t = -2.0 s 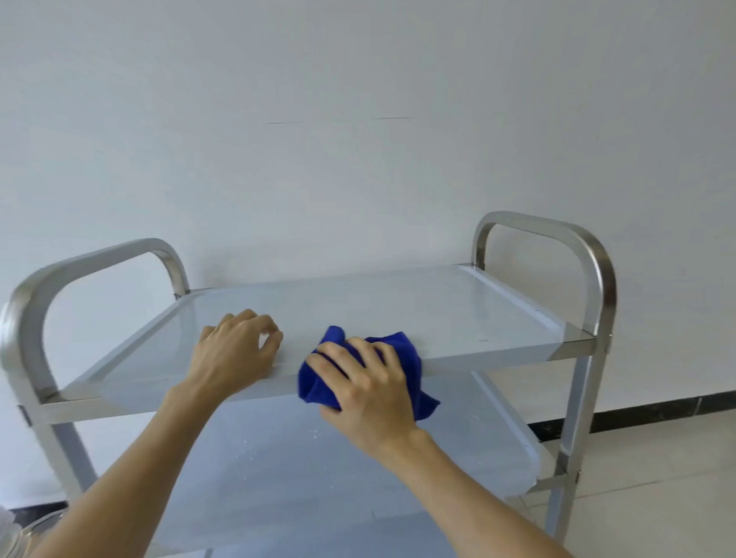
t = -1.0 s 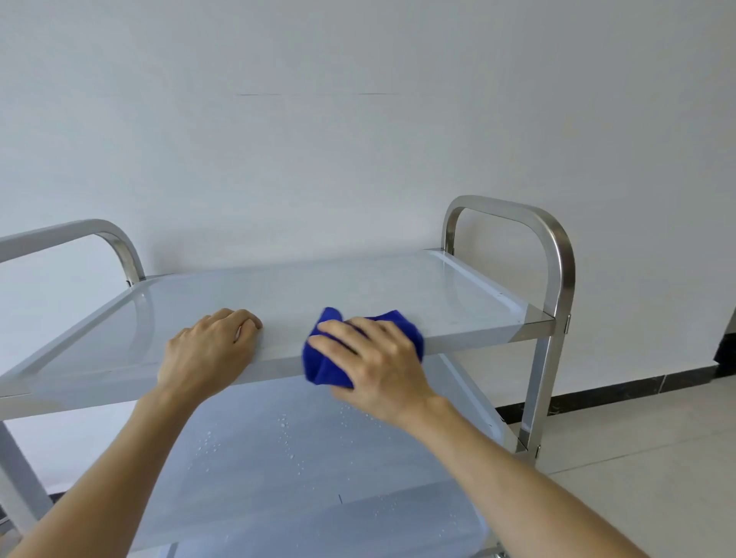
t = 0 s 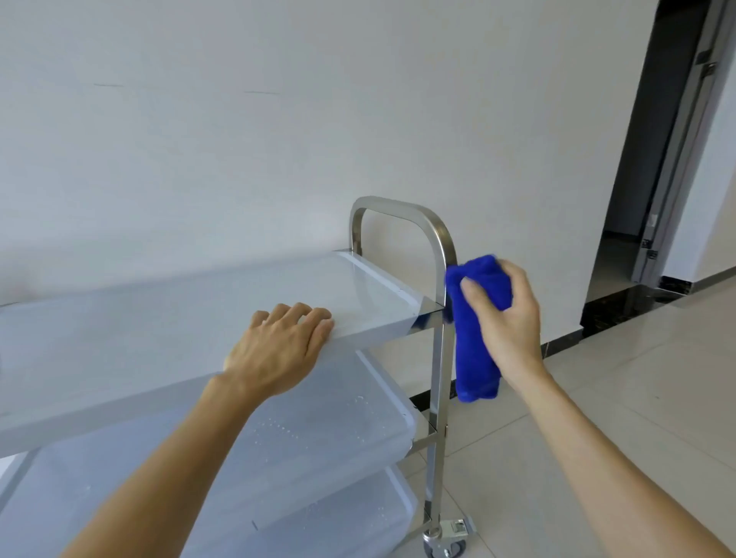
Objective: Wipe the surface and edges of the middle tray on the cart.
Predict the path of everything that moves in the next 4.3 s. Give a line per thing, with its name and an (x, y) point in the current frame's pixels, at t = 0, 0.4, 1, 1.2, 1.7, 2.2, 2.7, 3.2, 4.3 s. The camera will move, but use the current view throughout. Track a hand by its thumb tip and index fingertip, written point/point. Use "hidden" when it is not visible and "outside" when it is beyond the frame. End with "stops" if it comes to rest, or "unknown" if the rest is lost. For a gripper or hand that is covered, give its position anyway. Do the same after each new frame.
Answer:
blue cleaning cloth: (477, 324) (436, 335) (439, 437) (440, 379) (445, 434) (423, 405) (475, 460) (429, 468) (399, 475)
left hand: (324, 321)/(328, 321) (323, 320)/(327, 324) (326, 319)/(328, 321) (326, 317)/(329, 319) (332, 315)/(330, 322) (321, 320)/(325, 321) (321, 330)/(323, 330) (345, 478)/(345, 469) outside/(219, 552)
right hand: (466, 283)/(486, 262) (428, 301)/(452, 283) (419, 410)/(437, 393) (422, 348)/(443, 336) (425, 413)/(440, 394) (399, 409)/(414, 374) (473, 422)/(484, 416) (418, 463)/(438, 431) (384, 462)/(391, 429)

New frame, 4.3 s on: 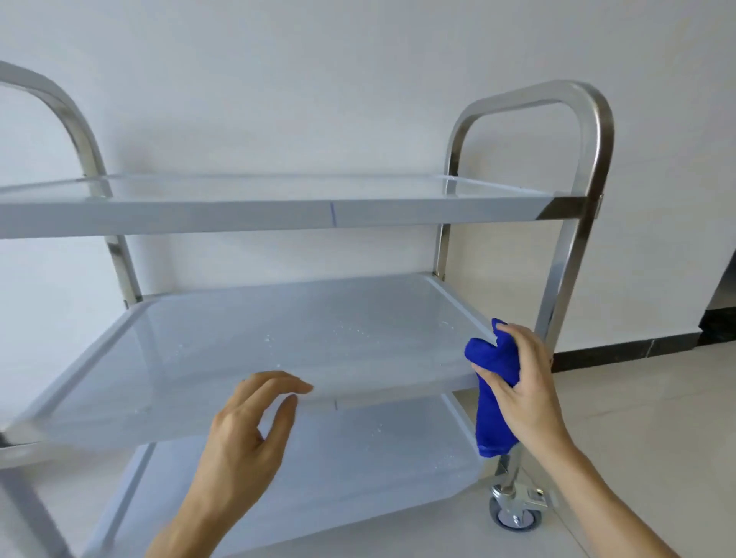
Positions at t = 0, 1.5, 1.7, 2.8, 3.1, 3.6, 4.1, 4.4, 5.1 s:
blue cleaning cloth: (497, 388) (371, 358) (380, 366) (444, 337) (430, 308) (397, 315) (391, 287) (348, 321) (436, 352)
left hand: (291, 397)/(310, 393) (231, 391)/(226, 400) (226, 389)/(220, 399) (295, 335)/(296, 323) (295, 334)/(296, 324) (290, 334)/(297, 315) (288, 330)/(294, 309) (296, 332)/(296, 318) (178, 348)/(178, 348)
right hand: (480, 372)/(493, 337) (314, 334)/(327, 330) (338, 353)/(346, 332) (405, 326)/(405, 310) (397, 291)/(408, 284) (366, 308)/(367, 293) (360, 275)/(366, 267) (314, 319)/(308, 305) (392, 341)/(392, 322)

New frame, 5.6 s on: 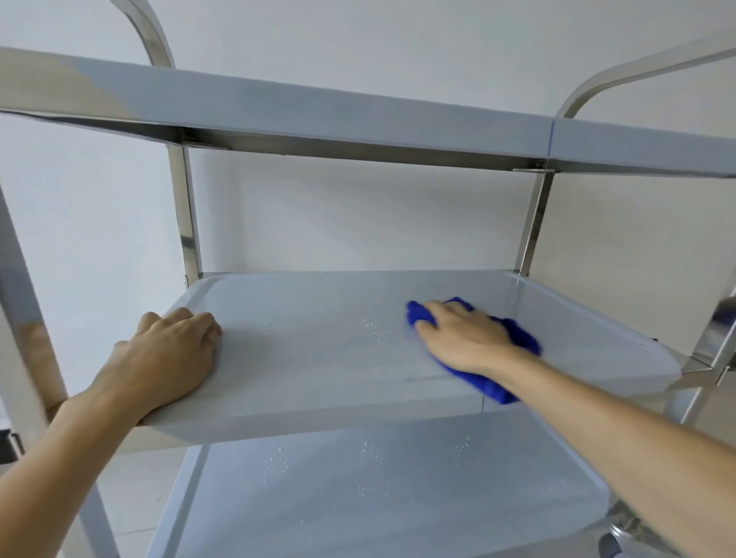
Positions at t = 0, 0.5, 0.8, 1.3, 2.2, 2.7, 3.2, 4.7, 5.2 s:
blue cleaning cloth: (474, 344) (408, 357) (458, 340) (383, 383) (349, 395) (233, 391) (299, 337) (325, 287) (347, 285)
left hand: (208, 325)/(219, 332) (196, 327)/(221, 326) (210, 326)/(230, 327) (208, 327)/(232, 326) (349, 331)/(342, 323) (268, 421)/(257, 362) (356, 327)/(335, 322) (363, 279)/(349, 282) (370, 279)/(358, 276)
right hand: (423, 318)/(423, 311) (356, 353)/(342, 327) (404, 320)/(401, 309) (349, 432)/(321, 377) (404, 294)/(395, 291) (406, 317)/(390, 322) (455, 314)/(437, 309) (444, 315)/(430, 306) (444, 312)/(430, 304)

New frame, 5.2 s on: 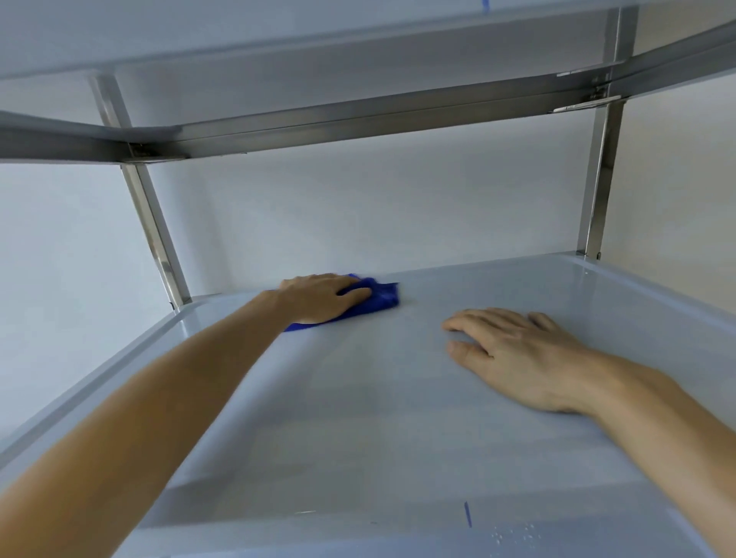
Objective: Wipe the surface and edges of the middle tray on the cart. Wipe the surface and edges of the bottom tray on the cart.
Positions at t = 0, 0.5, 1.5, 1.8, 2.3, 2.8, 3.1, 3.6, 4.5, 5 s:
blue cleaning cloth: (339, 300) (183, 340) hidden hidden outside outside outside outside outside outside
left hand: (366, 291)/(359, 285) (201, 330)/(208, 322) unknown
right hand: (451, 337)/(439, 322) (450, 334)/(439, 322) outside/(118, 451) outside/(72, 473) (24, 546)/(126, 444) (27, 525)/(135, 429) (36, 515)/(132, 437) (24, 533)/(104, 473) (71, 522)/(114, 459) outside

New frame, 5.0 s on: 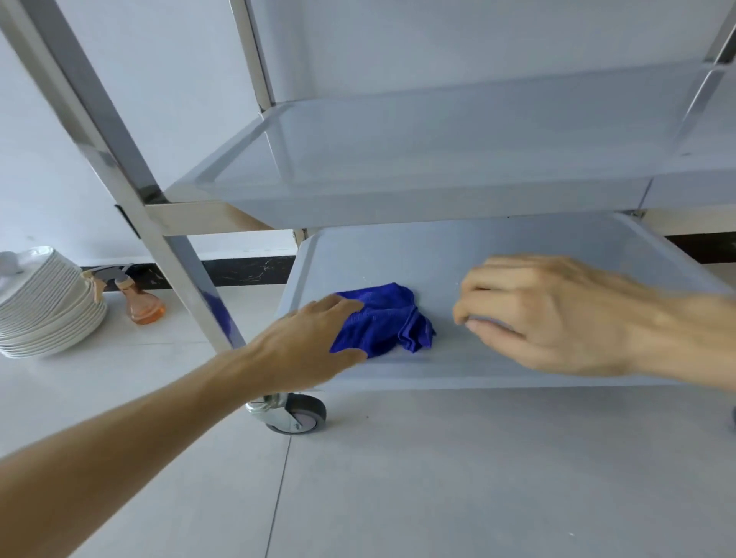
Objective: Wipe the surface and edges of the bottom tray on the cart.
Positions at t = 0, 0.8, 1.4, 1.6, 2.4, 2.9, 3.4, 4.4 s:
blue cleaning cloth: (374, 322) (342, 333) (405, 352) (417, 352) (403, 287) (394, 279) (340, 269) (480, 304)
left hand: (366, 349)/(364, 295) (225, 301)/(207, 300) (225, 310)/(210, 304) (242, 387)/(215, 401) (321, 404)/(317, 359) (325, 404)/(321, 359) (321, 366)/(321, 366) (402, 329)/(394, 302)
right hand: (470, 315)/(466, 324) (285, 339)/(302, 316) (375, 404)/(362, 342) (384, 391)/(372, 333) (354, 275)/(378, 274) (355, 274)/(365, 261) (296, 271)/(312, 257) (437, 298)/(445, 277)

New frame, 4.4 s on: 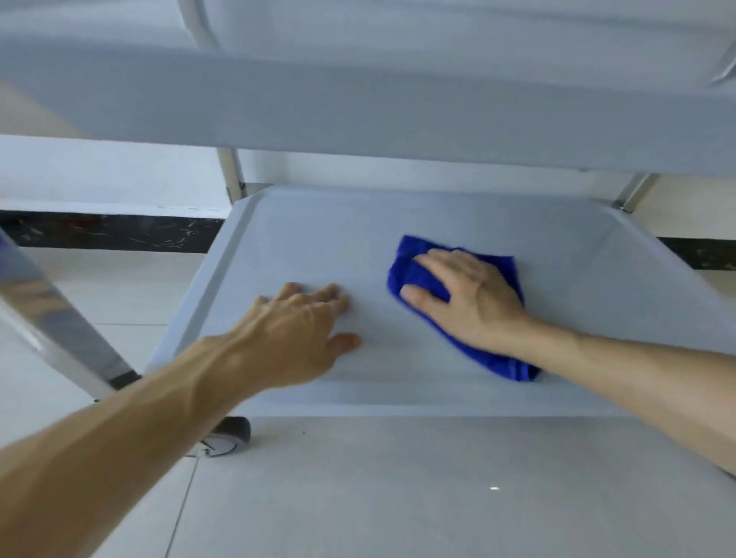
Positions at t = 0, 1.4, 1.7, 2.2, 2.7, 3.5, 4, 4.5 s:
blue cleaning cloth: (460, 303) (672, 381) (520, 380) outside (516, 301) (526, 271) (570, 273) (456, 237)
left hand: (360, 332)/(352, 292) (303, 309)/(357, 287) (362, 289)/(377, 288) (479, 320)/(465, 282) (406, 295)/(397, 280) (393, 296)/(393, 280) (377, 312)/(376, 291) (374, 320)/(371, 296)
right hand: (407, 292)/(419, 264) (655, 428)/(621, 360) (507, 421)/(475, 369) (732, 370)/(700, 324) (455, 294)/(465, 263) (476, 252)/(488, 243) (526, 255)/(542, 239) (413, 221)/(431, 213)

